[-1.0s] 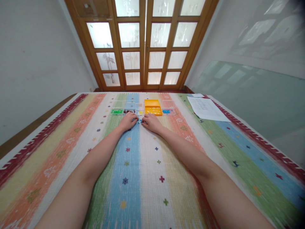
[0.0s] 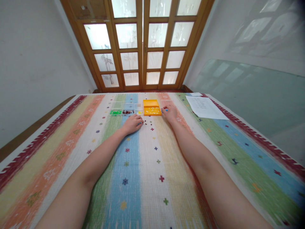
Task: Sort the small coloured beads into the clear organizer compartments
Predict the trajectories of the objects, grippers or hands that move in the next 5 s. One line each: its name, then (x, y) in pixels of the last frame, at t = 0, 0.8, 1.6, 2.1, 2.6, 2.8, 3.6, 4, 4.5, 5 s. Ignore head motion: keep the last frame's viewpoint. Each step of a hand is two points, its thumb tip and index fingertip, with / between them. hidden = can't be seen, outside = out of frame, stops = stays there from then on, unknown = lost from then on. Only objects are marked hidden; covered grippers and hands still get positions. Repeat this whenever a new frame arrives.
small white bead: hidden hidden hidden (145, 120) (154, 110) (155, 109) hidden hidden hidden hidden
small blue bead: hidden hidden hidden hidden hidden hidden (138, 124) (139, 124) (147, 115) (167, 107)
left hand: (143, 124)/(144, 125) (142, 124)/(144, 125) (135, 119)/(137, 120) stops
right hand: (163, 109)/(163, 110) (166, 108)/(165, 109) (145, 122)/(143, 123) (146, 122)/(146, 122) (156, 112)/(154, 111) (157, 111)/(154, 110) (140, 126)/(137, 125) (139, 127)/(138, 127) (147, 115)/(147, 116) (169, 108)/(167, 106)

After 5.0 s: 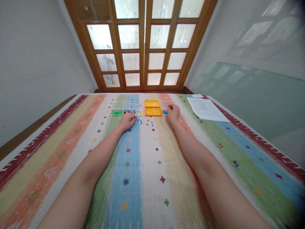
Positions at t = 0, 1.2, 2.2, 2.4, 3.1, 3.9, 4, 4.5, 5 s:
small dark red bead: hidden hidden hidden (147, 125) (140, 118) (136, 116) (134, 114) stops
left hand: (135, 119)/(137, 120) (135, 119)/(137, 120) (146, 127)/(149, 128) (145, 126)/(148, 128) (138, 119)/(142, 119) (136, 117)/(137, 117) (133, 116)/(135, 117) stops
right hand: (170, 109)/(168, 107) (142, 123)/(141, 124) (157, 111)/(156, 106) (156, 112)/(155, 108) (149, 117)/(147, 116) (144, 122)/(141, 119) (141, 126)/(138, 120) (139, 127)/(137, 123) (139, 128)/(137, 127)

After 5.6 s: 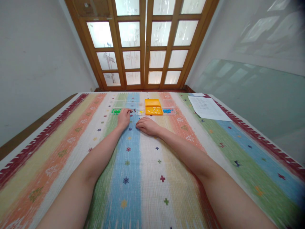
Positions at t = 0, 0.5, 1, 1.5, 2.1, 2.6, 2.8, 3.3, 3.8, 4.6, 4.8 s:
small blue bead: hidden hidden hidden hidden (141, 120) (167, 108) (169, 109) hidden hidden hidden hidden
left hand: (129, 112)/(133, 112) (126, 110)/(128, 110) (126, 110)/(128, 110) (126, 111)/(128, 111) (132, 114)/(134, 113) (136, 117)/(138, 118) (139, 119)/(141, 119) (139, 122)/(141, 123) (138, 113)/(139, 113) (145, 110)/(147, 110) (142, 112)/(144, 111)
right hand: (138, 128)/(136, 129) (137, 130)/(137, 131) (137, 130)/(138, 131) (138, 129)/(137, 129) (143, 122)/(142, 123) (169, 107)/(168, 108) (171, 108)/(170, 108) (161, 109)/(159, 110) (156, 112)/(154, 113) (156, 112)/(154, 113) (152, 115)/(150, 115)

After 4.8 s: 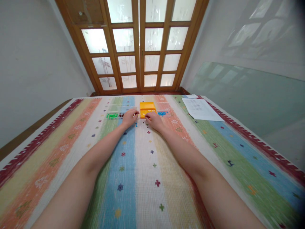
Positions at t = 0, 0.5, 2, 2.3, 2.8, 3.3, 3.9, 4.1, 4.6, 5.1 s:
small blue bead: hidden (136, 126) (161, 111) hidden hidden hidden hidden hidden hidden hidden
small dark red bead: hidden hidden hidden (142, 124) (135, 117) (130, 114) (125, 113) (125, 113) hidden hidden
left hand: (137, 115)/(139, 115) (133, 118)/(135, 118) (144, 125)/(147, 124) (142, 125)/(144, 126) (134, 119)/(136, 119) (128, 115)/(129, 115) (124, 114)/(125, 113) (124, 114)/(126, 113) (128, 116)/(130, 116) (138, 122)/(140, 122)
right hand: (147, 118)/(145, 119) (137, 128)/(135, 127) (163, 110)/(161, 111) (157, 112)/(156, 112) (144, 120)/(143, 120) (139, 126)/(138, 126) (142, 123)/(141, 124) (143, 122)/(142, 123) (145, 119)/(144, 120) (164, 110)/(162, 110)

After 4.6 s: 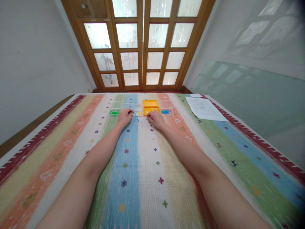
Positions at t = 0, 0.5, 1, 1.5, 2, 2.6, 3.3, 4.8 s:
small dark red bead: hidden (151, 123) (151, 123) hidden hidden hidden (150, 123) (134, 112)
left hand: (131, 114)/(133, 113) (141, 120)/(142, 120) (137, 119)/(138, 120) (139, 120)/(140, 121) (136, 117)/(137, 118) (134, 116)/(136, 116) (148, 125)/(151, 124) (134, 113)/(135, 113)
right hand: (148, 117)/(147, 118) (167, 109)/(165, 109) (164, 110)/(160, 108) (147, 118)/(144, 119) (140, 125)/(137, 125) (140, 126)/(137, 128) (157, 110)/(154, 109) (155, 113)/(153, 113)

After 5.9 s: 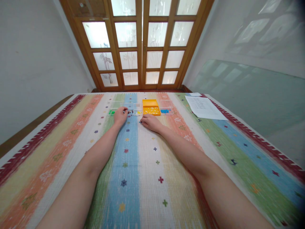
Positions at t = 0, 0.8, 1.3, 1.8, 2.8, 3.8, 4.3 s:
small blue bead: (141, 122) (143, 121) (152, 111) (161, 108) (162, 108) hidden hidden
right hand: (142, 123)/(141, 123) (144, 122)/(143, 122) (154, 112)/(152, 113) (162, 108)/(160, 107) (162, 107)/(160, 108) (163, 109)/(161, 108) (164, 104)/(164, 99)

